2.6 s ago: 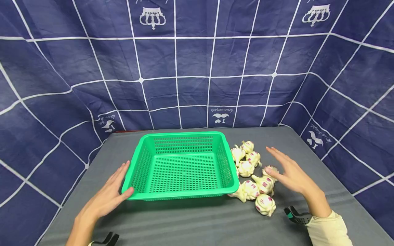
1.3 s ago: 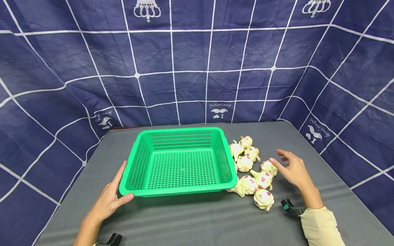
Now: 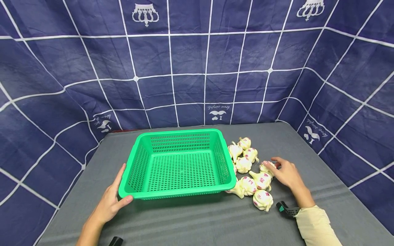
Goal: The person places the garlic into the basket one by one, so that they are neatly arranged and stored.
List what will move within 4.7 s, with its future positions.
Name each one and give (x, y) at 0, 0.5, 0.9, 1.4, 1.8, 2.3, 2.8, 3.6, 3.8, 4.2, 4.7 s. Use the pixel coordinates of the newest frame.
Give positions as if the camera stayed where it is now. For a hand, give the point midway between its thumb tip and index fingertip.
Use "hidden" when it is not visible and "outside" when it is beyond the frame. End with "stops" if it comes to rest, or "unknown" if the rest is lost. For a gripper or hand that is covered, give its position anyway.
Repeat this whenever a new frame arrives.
white garlic bulb with purple marks: (267, 168) (268, 167) (268, 167) (271, 165) (275, 161) (273, 157) (269, 154) (264, 150) (262, 148) (257, 146) (248, 144)
right hand: (268, 162) (266, 163) (267, 162) (271, 159) (278, 154) (277, 153) (273, 152) (266, 151) (264, 150) (258, 149) (249, 148)

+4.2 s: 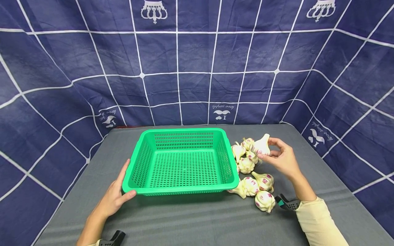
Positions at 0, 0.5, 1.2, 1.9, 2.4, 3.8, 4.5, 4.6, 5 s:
white garlic bulb with purple marks: (261, 147) (252, 144) (237, 141) (227, 139) (216, 138) (199, 140) (189, 138) (187, 136) (181, 141)
right hand: (262, 150) (253, 148) (236, 141) (223, 139) (210, 138) (196, 141) (187, 138) (186, 136) (179, 137)

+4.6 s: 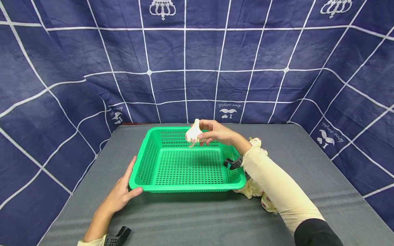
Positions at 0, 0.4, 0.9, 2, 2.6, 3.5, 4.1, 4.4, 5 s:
white garlic bulb with purple marks: (194, 134) (187, 139) (165, 170) (164, 170) (166, 171) (163, 150) stops
right hand: (192, 134) (185, 135) (168, 152) (164, 169) (162, 171) (159, 151) (156, 155) (158, 155) (158, 153)

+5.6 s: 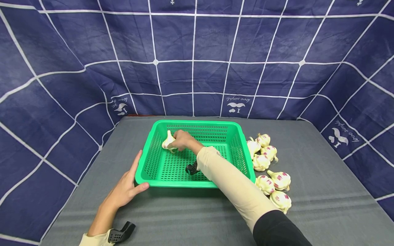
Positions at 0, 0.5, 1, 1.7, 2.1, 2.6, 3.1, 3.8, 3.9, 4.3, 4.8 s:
right hand: (166, 146) (168, 147) (175, 145) (190, 142) (191, 140) (207, 139) (224, 137) (243, 139) (246, 140) (257, 141) (268, 140)

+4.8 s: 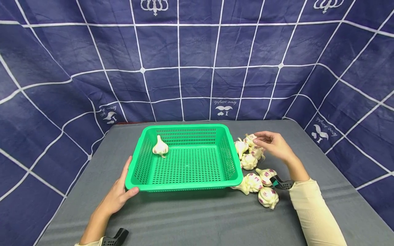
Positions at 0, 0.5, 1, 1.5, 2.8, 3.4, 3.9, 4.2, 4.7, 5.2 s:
white garlic bulb with purple marks: (257, 153) (257, 153) (257, 153) (256, 151) (260, 141) (258, 139) (253, 138) (251, 135) (243, 132) (234, 131)
right hand: (254, 139) (257, 143) (256, 145) (255, 148) (260, 141) (255, 140) (250, 140) (246, 138) (237, 133) (231, 132)

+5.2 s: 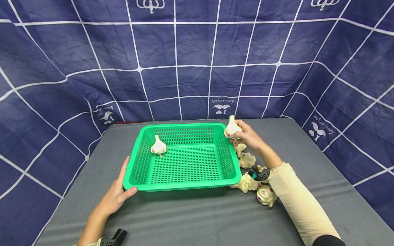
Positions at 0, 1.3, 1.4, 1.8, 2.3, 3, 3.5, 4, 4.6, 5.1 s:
white garlic bulb with purple marks: (233, 130) (220, 130) (219, 131) (212, 132) (202, 130) (188, 128) (182, 130) (176, 131) (174, 135) (175, 142)
right hand: (229, 130) (215, 134) (215, 135) (207, 135) (197, 134) (182, 130) (176, 132) (171, 134) (168, 137) (170, 145)

